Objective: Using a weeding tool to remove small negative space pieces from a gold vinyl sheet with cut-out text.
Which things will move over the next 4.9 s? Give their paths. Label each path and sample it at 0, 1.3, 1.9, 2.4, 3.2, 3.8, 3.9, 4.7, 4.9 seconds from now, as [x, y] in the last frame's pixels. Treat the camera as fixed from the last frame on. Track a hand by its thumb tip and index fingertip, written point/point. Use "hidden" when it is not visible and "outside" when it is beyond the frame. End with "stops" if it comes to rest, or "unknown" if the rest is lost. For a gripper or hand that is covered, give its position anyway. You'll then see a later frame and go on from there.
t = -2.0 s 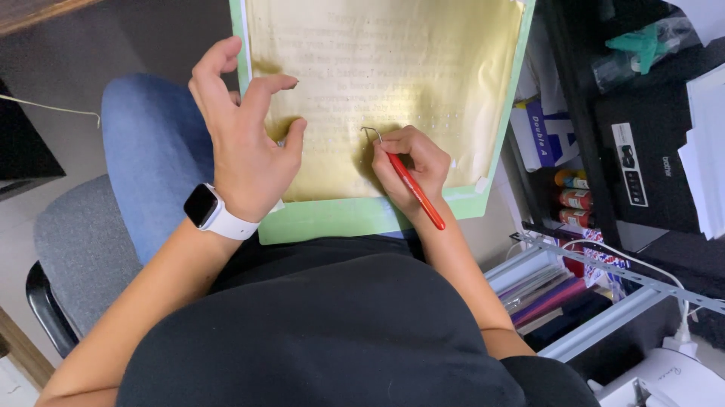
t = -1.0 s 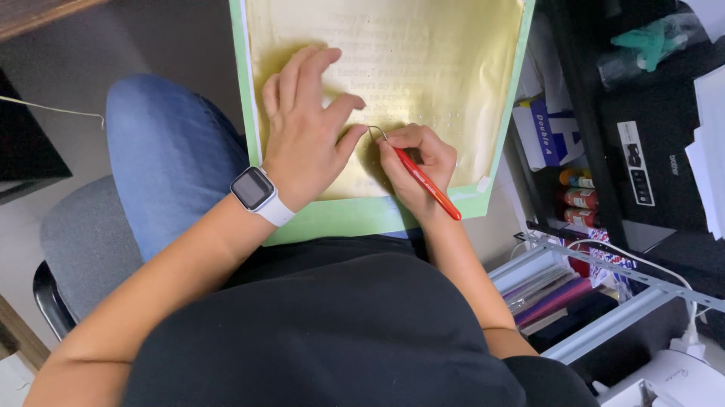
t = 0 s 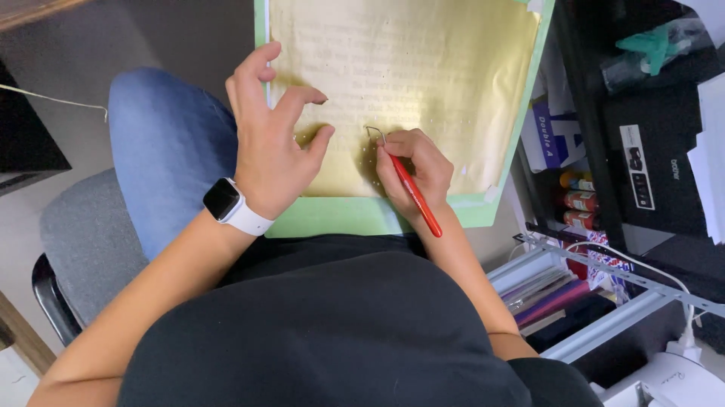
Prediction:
red-handled weeding hook tool: [410, 187] [413, 187] [419, 188] [446, 163] [409, 182] [425, 182] [420, 186] [417, 185] [413, 185]
green cutting mat with gold vinyl sheet: [394, 111] [396, 109] [398, 111] [409, 111] [407, 112] [410, 112] stops
left hand: [325, 125]/[319, 104] [328, 128]/[320, 104] [365, 128]/[352, 144] [326, 132]/[311, 99] [323, 130]/[314, 97] [327, 132]/[324, 101] [362, 136]/[347, 123] [354, 136]/[345, 126] [353, 137]/[346, 125]
right hand: [382, 146]/[388, 154] [383, 149]/[391, 156] [382, 157]/[390, 159] [413, 136]/[423, 132] [389, 142]/[393, 147] [398, 147]/[405, 151] [389, 154]/[397, 157] [391, 148]/[397, 152] [390, 147]/[395, 154]

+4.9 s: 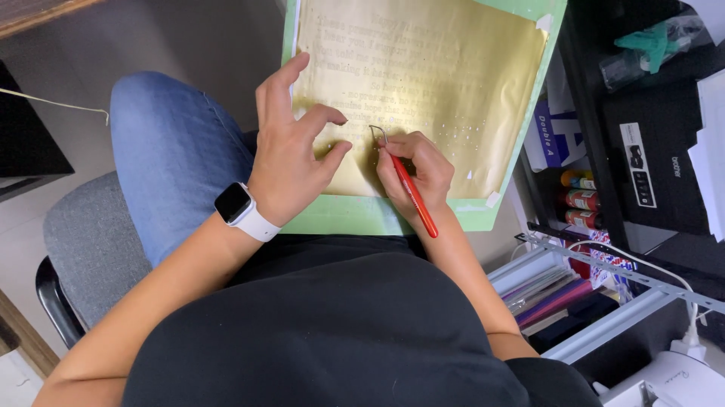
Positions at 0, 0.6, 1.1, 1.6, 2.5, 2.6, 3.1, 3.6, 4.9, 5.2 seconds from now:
red-handled weeding hook tool: [409, 184] [405, 186] [409, 187] [412, 184] [433, 166] [441, 160] [416, 180] stops
left hand: [349, 138]/[341, 126] [345, 142]/[341, 128] [347, 143]/[342, 129] [365, 133]/[350, 122] [341, 109]/[332, 117] [339, 108]/[309, 64] [330, 120]/[279, 38] [332, 120]/[283, 40] [328, 121]/[288, 44] [349, 125]/[349, 74]
right hand: [386, 147]/[391, 154] [381, 147]/[387, 157] [384, 150]/[390, 158] [387, 149]/[392, 154] [399, 140]/[407, 140] [405, 136]/[413, 134] [391, 141]/[396, 146] stops

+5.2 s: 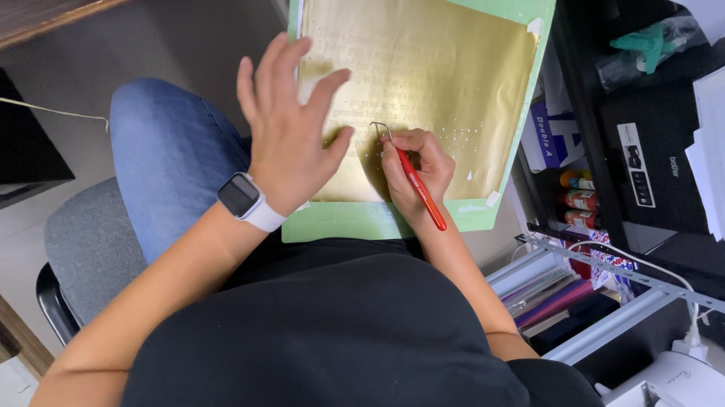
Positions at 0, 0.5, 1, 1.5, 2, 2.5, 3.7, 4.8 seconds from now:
left hand: [347, 128]/[345, 78] [363, 123]/[369, 72] [370, 112]/[350, 131] [353, 113]/[354, 108] [348, 120]/[357, 106] [363, 124]/[358, 108] [339, 121]/[292, 46] [340, 121]/[297, 44]

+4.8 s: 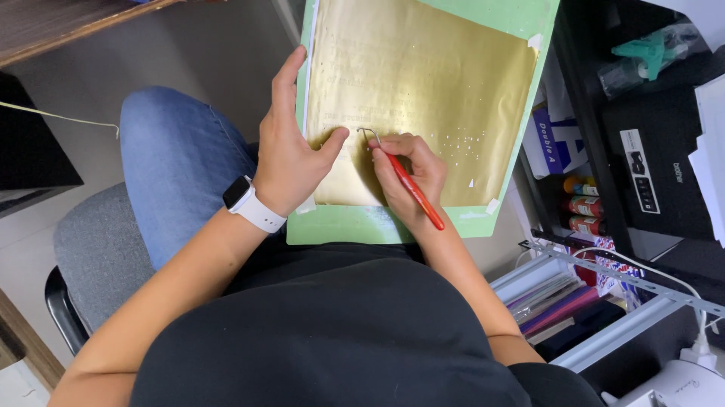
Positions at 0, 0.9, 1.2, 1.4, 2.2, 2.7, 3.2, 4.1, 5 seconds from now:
green cutting mat with gold vinyl sheet: [416, 116] [417, 117] [419, 117] [420, 117] [422, 115] [423, 115] [422, 115] [431, 117] [431, 116]
left hand: [343, 127]/[302, 54] [353, 120]/[346, 133] [359, 134]/[351, 117] [357, 132]/[347, 113] [360, 135]/[349, 112] [360, 136]/[349, 111] [360, 131]/[357, 141] [345, 127]/[303, 62] [346, 123]/[312, 61]
right hand: [379, 150]/[382, 151] [390, 152]/[395, 158] [383, 156]/[387, 162] [383, 157]/[388, 163] [385, 157]/[390, 163] [382, 155]/[387, 163] [383, 155]/[389, 156] [379, 148]/[380, 148] [377, 146]/[379, 145]

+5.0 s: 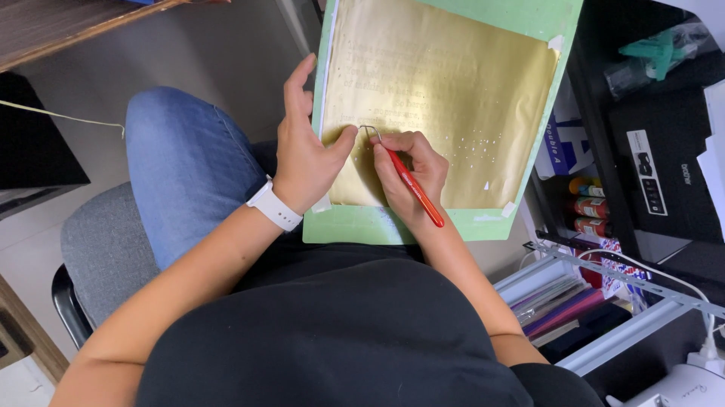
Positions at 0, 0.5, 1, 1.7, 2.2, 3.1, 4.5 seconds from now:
red-handled weeding hook tool: [408, 179] [412, 176] [423, 174] [413, 175] [413, 175] [442, 180] [427, 207]
left hand: [349, 124]/[315, 62] [354, 124]/[308, 56] [358, 124]/[357, 129] [349, 128]/[340, 89] [353, 127]/[339, 79] [351, 126]/[352, 130] [376, 163]/[363, 170]
right hand: [380, 147]/[382, 145] [380, 145]/[382, 144] [388, 147]/[396, 148] [383, 145]/[384, 146] [381, 144]/[382, 146] [405, 150]/[412, 155] [387, 177]/[395, 182]

